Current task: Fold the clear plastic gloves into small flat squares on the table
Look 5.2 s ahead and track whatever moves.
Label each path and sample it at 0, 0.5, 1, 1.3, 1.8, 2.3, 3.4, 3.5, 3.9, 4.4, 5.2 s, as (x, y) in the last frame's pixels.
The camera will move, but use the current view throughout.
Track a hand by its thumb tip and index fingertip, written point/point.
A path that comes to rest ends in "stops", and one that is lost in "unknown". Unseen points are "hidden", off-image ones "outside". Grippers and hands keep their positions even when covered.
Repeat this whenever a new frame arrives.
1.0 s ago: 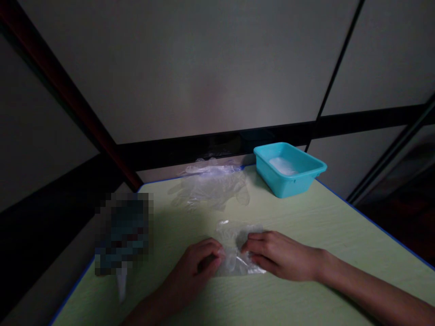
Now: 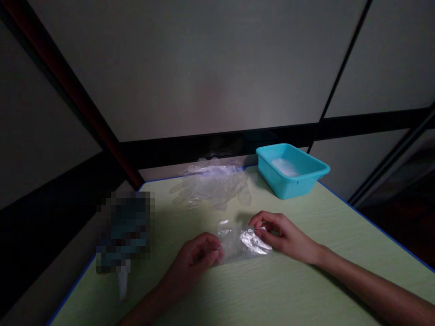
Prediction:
clear plastic glove: (241, 243) (239, 242) (244, 259) (243, 260) (241, 268) (243, 270) (245, 270) (245, 269) (245, 269) (243, 260) (238, 237)
left hand: (220, 253)/(220, 251) (219, 252)/(218, 243) (216, 242)/(217, 246) (218, 246)/(218, 251) (217, 256)/(224, 247) (222, 278)/(235, 241) (217, 249)/(225, 258) (218, 249)/(225, 259) (217, 251)/(225, 261) (218, 253)/(225, 264) (215, 240)/(218, 234)
right hand: (255, 233)/(251, 232) (254, 229)/(251, 227) (266, 280)/(252, 264) (258, 266)/(249, 271) (256, 289)/(234, 243) unknown

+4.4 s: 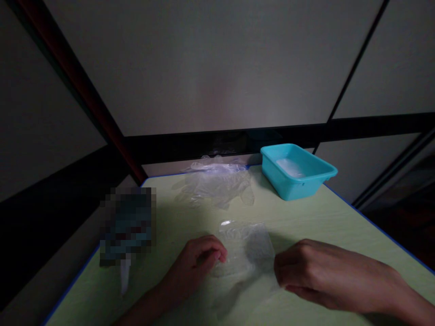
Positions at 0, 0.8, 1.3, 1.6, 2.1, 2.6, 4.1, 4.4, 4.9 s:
clear plastic glove: (246, 261) (241, 237) (238, 231) (240, 231) (239, 232) (239, 232) (224, 235) (221, 232) (221, 232)
left hand: (220, 252)/(227, 264) (217, 239)/(220, 233) (215, 234)/(212, 227) (217, 244)/(210, 226) (217, 245)/(210, 227) (216, 244)/(211, 228) (223, 273)/(242, 247) (234, 289)/(253, 252) (238, 298)/(256, 255)
right hand: (290, 287)/(295, 303) (264, 222)/(263, 223) (258, 215)/(257, 214) (258, 214)/(256, 210) (259, 217)/(255, 209) (258, 216)/(255, 210) (256, 236)/(253, 239) (252, 236)/(257, 242) (252, 230)/(259, 236)

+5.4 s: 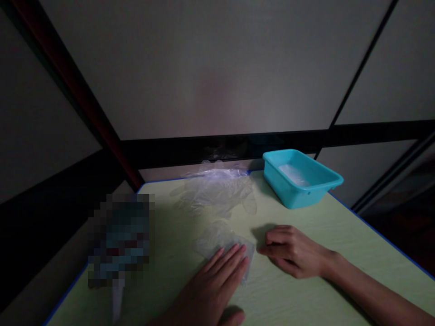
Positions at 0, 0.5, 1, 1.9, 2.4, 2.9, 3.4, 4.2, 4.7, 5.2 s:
clear plastic glove: (225, 247) (224, 247) (223, 248) (223, 249) (222, 249) (224, 250) (224, 249) (226, 251) (229, 258) (231, 263)
left hand: (240, 316)/(257, 263) (245, 319)/(256, 271) (236, 306)/(255, 273) (234, 313)/(252, 263) (230, 308)/(244, 257) (219, 288)/(236, 249) (211, 268)/(226, 241) (208, 263)/(223, 239) (207, 260)/(220, 237) (217, 267)/(231, 246)
right hand: (271, 256)/(261, 259) (263, 264)/(254, 262) (263, 263)/(250, 258) (262, 261)/(249, 251) (262, 261)/(248, 251) (262, 260)/(250, 250) (261, 259)/(249, 251) (262, 259)/(251, 255) (266, 281)/(254, 279) (266, 306)/(254, 303)

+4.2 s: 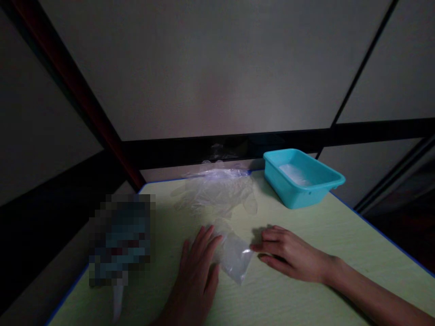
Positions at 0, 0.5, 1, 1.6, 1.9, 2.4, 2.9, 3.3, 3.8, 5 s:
clear plastic glove: (226, 251) (229, 258) (231, 264) stops
left hand: (208, 263)/(223, 240) (207, 260)/(220, 238) (217, 267)/(230, 246) (222, 278)/(237, 248) (221, 277)/(236, 249) (224, 279)/(238, 252) stops
right hand: (262, 259)/(251, 255) (266, 282)/(254, 279) (266, 307)/(254, 303) (265, 304)/(251, 299) (262, 299)/(251, 296) (261, 297)/(252, 294) (262, 300)/(250, 293) (262, 299)/(255, 296) (262, 300)/(254, 294) (264, 299)/(259, 296)

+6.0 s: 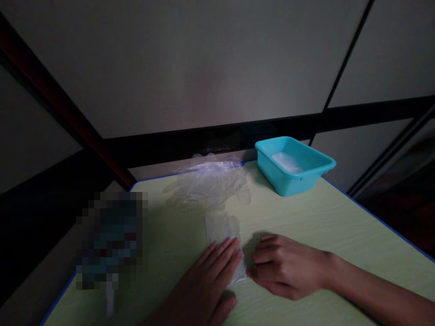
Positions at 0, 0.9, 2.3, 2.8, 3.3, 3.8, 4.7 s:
left hand: (228, 294)/(245, 257) outside/(253, 270) outside/(250, 275) (241, 320)/(248, 271) (237, 318)/(250, 274) (236, 320)/(250, 274) (224, 289)/(240, 248)
right hand: (259, 285)/(256, 285) (259, 283)/(259, 284) (258, 284)/(258, 283) (255, 282)/(256, 281) (255, 282)/(255, 281) (256, 283)/(257, 282) (254, 279)/(263, 279)

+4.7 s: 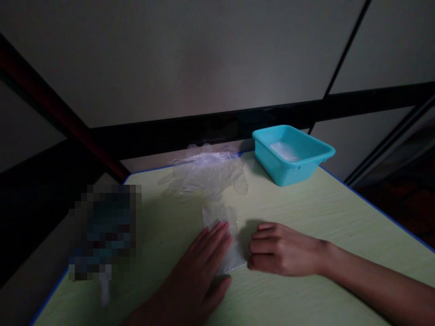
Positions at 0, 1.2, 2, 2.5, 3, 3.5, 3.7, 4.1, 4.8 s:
left hand: (221, 276)/(236, 237) (224, 279)/(242, 249) stops
right hand: (250, 267)/(260, 266) (252, 279)/(246, 274) (252, 278)/(248, 274) (251, 272)/(253, 270) (252, 278)/(240, 272) (251, 279)/(242, 272) (251, 280)/(237, 271) (252, 286)/(234, 271) (250, 280)/(237, 275)

